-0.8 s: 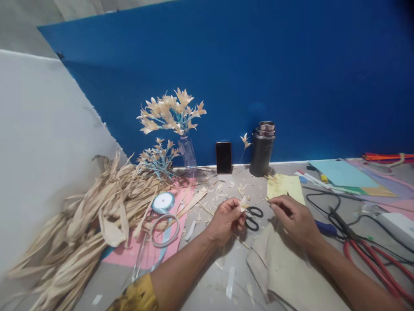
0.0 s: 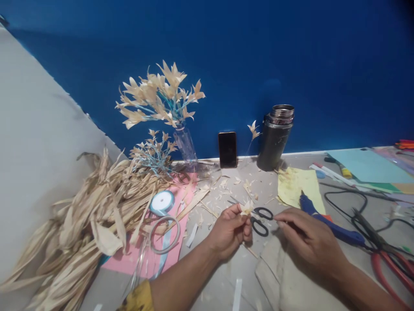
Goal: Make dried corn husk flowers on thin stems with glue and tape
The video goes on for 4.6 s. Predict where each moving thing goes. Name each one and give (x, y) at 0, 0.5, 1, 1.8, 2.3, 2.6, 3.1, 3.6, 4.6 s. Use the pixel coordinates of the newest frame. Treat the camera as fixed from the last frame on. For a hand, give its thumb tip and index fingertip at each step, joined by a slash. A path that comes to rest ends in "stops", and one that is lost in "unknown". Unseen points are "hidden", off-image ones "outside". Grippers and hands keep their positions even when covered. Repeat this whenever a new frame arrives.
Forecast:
small corn husk flower: (246, 209) (223, 185) (197, 208) (214, 218) (225, 208) (222, 208) (225, 213) (233, 224) (231, 220)
left hand: (251, 215)/(245, 217) (231, 194)/(225, 197) (202, 215)/(193, 225) (214, 221)/(207, 228) (228, 212)/(219, 221) (224, 211)/(216, 222) (228, 219)/(228, 223) (232, 226)/(230, 228) (229, 222)/(228, 224)
right hand: (281, 222)/(275, 223) (287, 222)/(288, 236) (223, 244)/(217, 249) (229, 228)/(226, 238) (269, 203)/(269, 208) (266, 198)/(266, 203) (239, 226)/(234, 213) (236, 232)/(237, 222) (235, 223)/(235, 226)

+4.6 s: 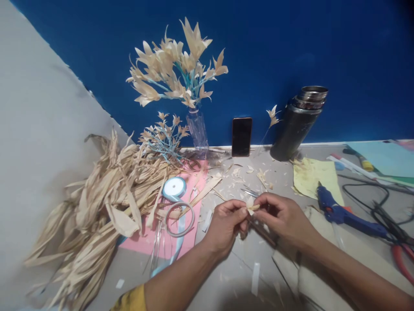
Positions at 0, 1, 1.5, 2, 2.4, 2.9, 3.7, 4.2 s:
small corn husk flower: (251, 207) (256, 217) (256, 219) (253, 222) (254, 217) (252, 213) (234, 192) (243, 208)
left hand: (251, 208)/(247, 211) (259, 222)/(253, 224) (261, 224)/(251, 222) (260, 226)/(250, 224) (253, 217)/(253, 221) (254, 217)/(253, 222) (240, 197)/(237, 204) (247, 206)/(244, 213)
right hand: (255, 210)/(255, 213) (259, 214)/(258, 220) (261, 217)/(261, 223) (261, 220)/(259, 226) (261, 215)/(259, 220) (259, 217)/(259, 220) (267, 198)/(268, 204) (266, 203)/(268, 210)

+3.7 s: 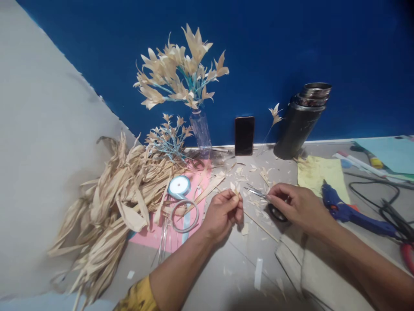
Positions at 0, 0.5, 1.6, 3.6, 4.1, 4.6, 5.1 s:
small corn husk flower: (235, 189) (244, 204) (183, 205) (239, 255) stops
white tape roll: (185, 216) (185, 216) hidden (237, 219) (236, 210) (242, 214) (229, 203)
left hand: (242, 194)/(239, 201) (248, 203)/(246, 210) (194, 211)/(193, 216) (223, 212)/(214, 207) (229, 207)/(224, 204) (233, 213)/(228, 209) (223, 208)/(218, 207)
right hand: (269, 195)/(269, 201) (268, 200)/(270, 207) (268, 223)/(267, 226) (252, 224)/(246, 204) (258, 213)/(252, 200) (261, 211)/(255, 200) (266, 210)/(272, 217)

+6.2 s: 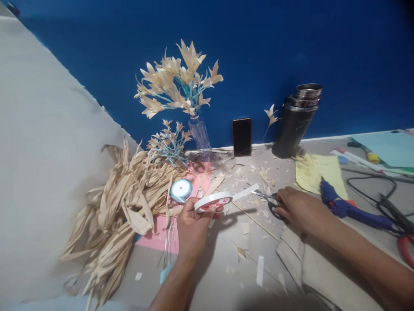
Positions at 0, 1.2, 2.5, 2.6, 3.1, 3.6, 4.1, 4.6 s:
white tape roll: (213, 203) (222, 184) (175, 209) (177, 208) (180, 210) stops
small black-handled scissors: (269, 200) (263, 199) (263, 199) (260, 203) (257, 209) (268, 197) stops
short strip of white tape: (246, 192) (254, 174) (244, 175) (240, 180) (228, 194) (228, 195) (255, 203) (261, 211)
left hand: (216, 204)/(206, 200) (226, 188)/(218, 188) (178, 216)/(171, 218) (167, 210)/(161, 213) (227, 184)/(223, 191) (228, 185)/(224, 196) (257, 191)/(252, 203) (262, 205)/(259, 201)
right hand: (278, 207)/(282, 206) (254, 211)/(272, 217) (270, 208)/(270, 210) (270, 210)/(269, 212) (268, 218)/(267, 218) (277, 204)/(281, 204) (257, 211)/(260, 215) (262, 215)/(270, 223)

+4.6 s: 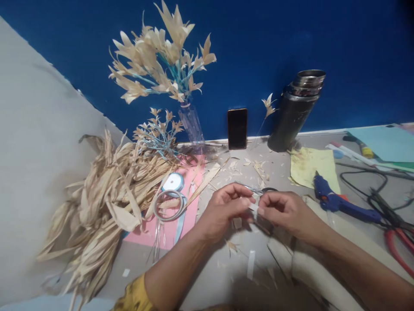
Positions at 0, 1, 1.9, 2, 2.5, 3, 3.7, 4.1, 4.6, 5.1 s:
left hand: (255, 202)/(252, 197) (253, 203)/(246, 203) (253, 206)/(249, 206) (253, 205)/(248, 205) (257, 203)/(251, 206) (254, 203)/(251, 207) (255, 206)/(253, 210) (251, 206)/(254, 209) (251, 206)/(255, 210) (252, 209)/(257, 214)
right hand: (254, 212)/(262, 219) (252, 212)/(254, 214) (254, 212)/(253, 216) (254, 214)/(252, 215) (255, 209)/(258, 214) (255, 209)/(254, 217) (258, 211)/(259, 219) (260, 208)/(262, 215) (254, 212)/(254, 216) (256, 213)/(258, 221)

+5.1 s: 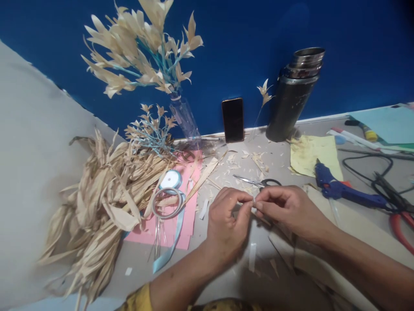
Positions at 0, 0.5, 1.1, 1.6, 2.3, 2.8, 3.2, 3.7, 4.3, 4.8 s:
short strip of white tape: (254, 203) (255, 205) (256, 203) (254, 212) (252, 206) (255, 207) (255, 207) (255, 206) (253, 206) (251, 209)
left hand: (249, 202)/(256, 207) (253, 202)/(254, 205) (250, 201)/(252, 202) (247, 209)/(250, 206) (245, 203)/(247, 192) (250, 208)/(258, 194) (250, 208)/(255, 192) (250, 203)/(248, 191) (244, 207)/(247, 206) (243, 204)/(244, 206)
right hand: (254, 206)/(256, 214) (257, 207)/(260, 216) (264, 205)/(262, 215) (261, 209)/(258, 219) (260, 203)/(254, 207) (260, 202)/(259, 210) (259, 202)/(258, 210) (261, 202)/(261, 212) (258, 208)/(255, 218) (255, 206)/(255, 216)

